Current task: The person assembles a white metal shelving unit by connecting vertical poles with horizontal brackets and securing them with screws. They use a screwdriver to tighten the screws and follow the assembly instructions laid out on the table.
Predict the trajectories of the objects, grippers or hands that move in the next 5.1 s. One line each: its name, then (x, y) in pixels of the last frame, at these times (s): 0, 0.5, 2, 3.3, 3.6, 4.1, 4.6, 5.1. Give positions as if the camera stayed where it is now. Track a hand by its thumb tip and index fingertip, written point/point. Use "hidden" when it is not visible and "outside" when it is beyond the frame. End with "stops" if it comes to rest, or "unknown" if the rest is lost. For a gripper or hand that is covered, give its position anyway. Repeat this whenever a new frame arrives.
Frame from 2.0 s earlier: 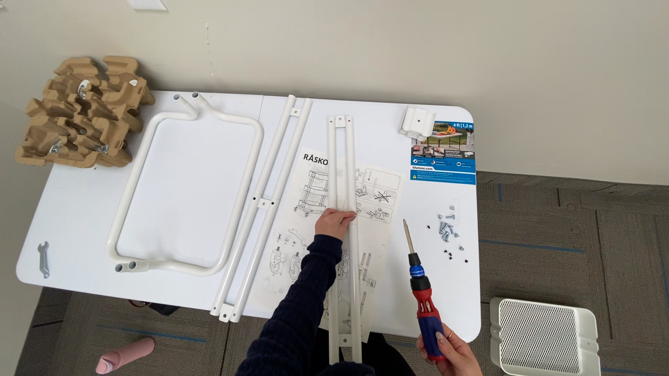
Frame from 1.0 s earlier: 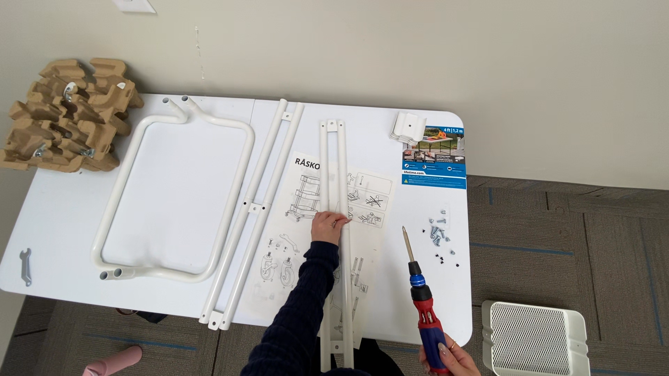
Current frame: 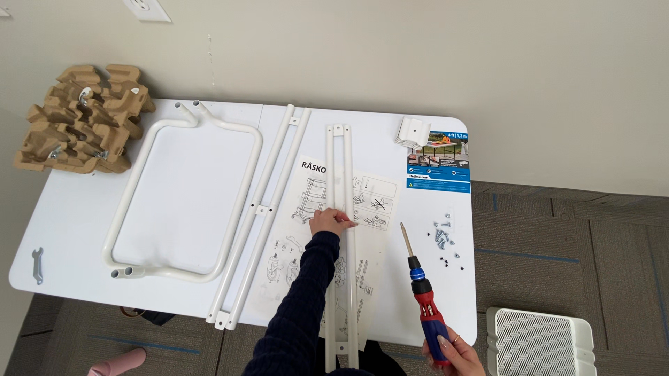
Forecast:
red and blue screwdriver: (423, 292) (418, 297) (376, 219) (363, 216) (360, 206) (351, 204) stops
left hand: (359, 222)/(346, 221) (360, 221)/(347, 221) (353, 233)/(349, 216) (361, 235)/(350, 212) (371, 220)/(361, 198) (362, 216)/(359, 204) (360, 218)/(357, 205) (360, 216)/(355, 199)
right hand: (441, 340)/(428, 328) (440, 345)/(432, 330) (387, 221)/(392, 206) (366, 217)/(374, 203) (354, 208)/(366, 198) (348, 216)/(351, 201) (347, 218)/(347, 192) (346, 213)/(347, 190)

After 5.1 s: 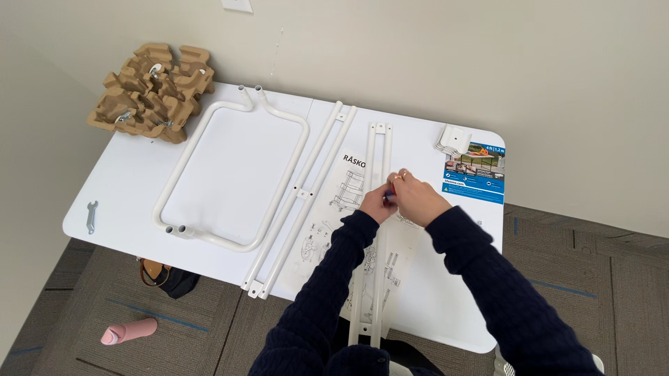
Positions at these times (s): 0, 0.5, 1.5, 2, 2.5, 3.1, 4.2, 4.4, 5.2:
red and blue screwdriver: (391, 194) (395, 196) (387, 197) (393, 198) (396, 198) (394, 201) (421, 252) (416, 249) (410, 256)
white double-pole side frame: (373, 219) (373, 219) (373, 219) (373, 219) (373, 219) (373, 219) (382, 215) (381, 215) (393, 215)
left hand: (398, 207)/(395, 191) (407, 207)/(396, 198) (398, 206)/(392, 196) (399, 206)/(394, 197) (411, 211)/(401, 196) (406, 209)/(396, 193) (377, 234)/(373, 242) (375, 238)/(364, 241) (384, 238)/(391, 235)
right hand: (390, 198)/(394, 178) (383, 186)/(409, 174) (386, 199)/(393, 174) (387, 200)/(396, 174) (401, 200)/(407, 183) (387, 181)/(410, 179) (420, 280)/(432, 263) (408, 284)/(417, 256) (379, 272)/(383, 265)

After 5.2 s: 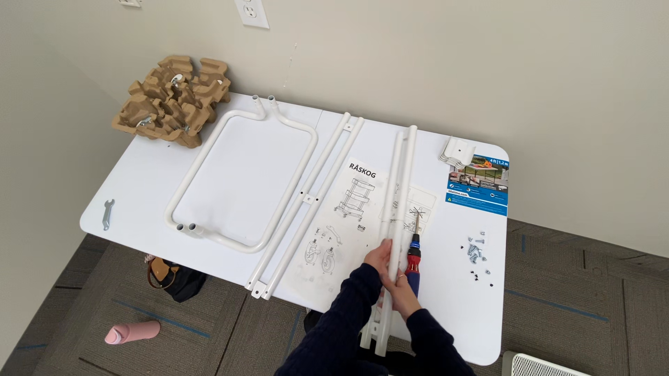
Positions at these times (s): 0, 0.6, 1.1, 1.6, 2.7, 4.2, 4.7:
white double-pole side frame: (395, 217) (385, 210) (361, 184) (314, 172) (248, 176) (98, 154) (120, 152)
left hand: (386, 240)/(393, 238) (364, 277)/(356, 273) (337, 284)/(316, 253) (275, 250)/(250, 229) (206, 54)/(205, 33) (183, 226)/(182, 203) (205, 227)/(209, 214)
right hand: (380, 271)/(384, 265) (382, 260)/(383, 256) (347, 223)/(344, 221) (290, 226)/(286, 223) (256, 149)/(261, 132) (47, 157)/(57, 138) (36, 144)/(52, 124)

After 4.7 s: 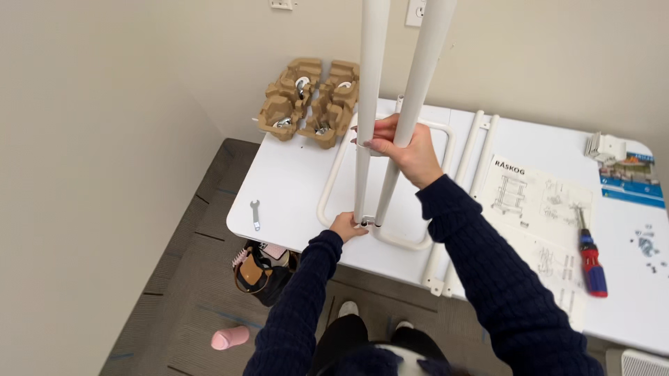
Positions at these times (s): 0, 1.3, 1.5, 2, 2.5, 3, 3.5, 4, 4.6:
white double-pole side frame: (382, 148) (379, 159) (386, 164) (379, 163) (383, 167) (379, 172) (360, 163) (363, 166) (366, 164)
left hand: (369, 227)/(368, 214) (364, 230)/(366, 213) (364, 229)/(365, 215) (363, 231)/(363, 215) (363, 227)/(364, 212) (363, 225)/(363, 218) (352, 161)/(348, 127) (357, 150)/(361, 145) (391, 154)/(339, 120)
right hand: (362, 139)/(368, 119) (350, 151)/(358, 136) (353, 154)/(362, 138) (345, 153)/(354, 138) (348, 155)/(359, 141) (353, 166)/(362, 151) (371, 143)/(375, 108) (373, 105)/(378, 106) (466, 183)/(478, 189)

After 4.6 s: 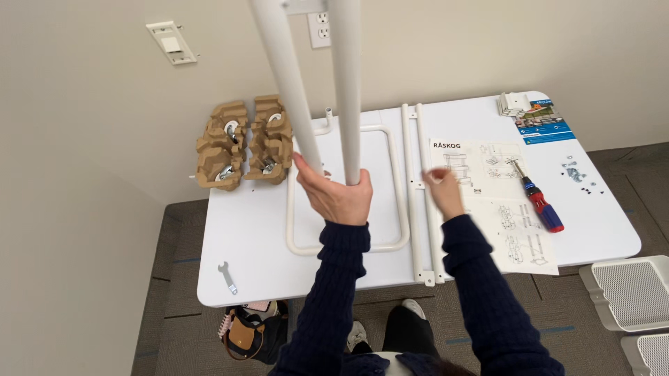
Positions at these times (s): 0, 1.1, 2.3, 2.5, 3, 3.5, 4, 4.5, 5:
white double-pole side frame: (334, 188) (337, 189) (325, 206) stops
white double-pole side frame: (419, 185) (421, 176) outside outside (461, 46) outside outside outside (331, 7)
left hand: (355, 171)/(295, 156) (362, 176)/(301, 167) (457, 165)/(422, 142) (448, 154)/(411, 138) (396, 168)/(374, 152) (405, 117)/(395, 114) (355, 100)/(331, 87) (323, 34)/(311, 24) (320, 42)/(309, 33)
right hand: (424, 172)/(436, 173) (402, 223)/(435, 216) (547, 17)/(465, 17) outside (463, 23)/(468, 11) outside outside (317, 5)/outside (314, 11)/(321, 6)

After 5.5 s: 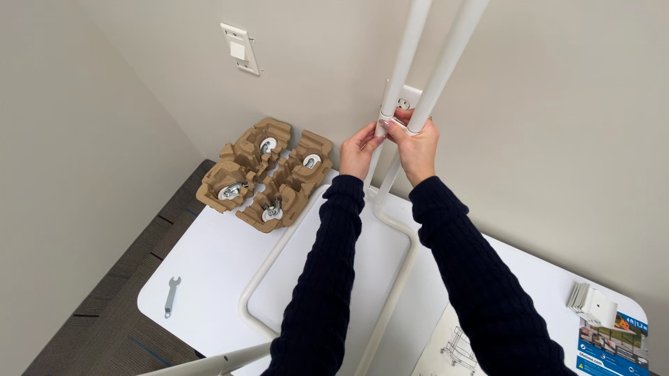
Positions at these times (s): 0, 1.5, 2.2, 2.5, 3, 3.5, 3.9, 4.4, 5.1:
white double-pole side frame: (398, 125) (384, 110) (413, 92) (406, 101) (398, 109) (391, 111) (398, 113) (400, 119) (397, 126)
left hand: (383, 135)/(376, 119) (369, 125)/(374, 109) (406, 146)/(401, 139) (390, 141)/(389, 138) (382, 142)/(382, 137) (379, 143)/(379, 137) (377, 165)/(375, 148) (370, 194)/(368, 184) (371, 199)/(371, 188)
right hand: (380, 118)/(395, 111) (366, 113)/(383, 79) (400, 72)/(437, 58) (395, 85)/(417, 79) (384, 97)/(404, 91) (378, 100)/(396, 93) (384, 106)/(403, 109) (398, 105)/(416, 109) (392, 109)/(409, 113)

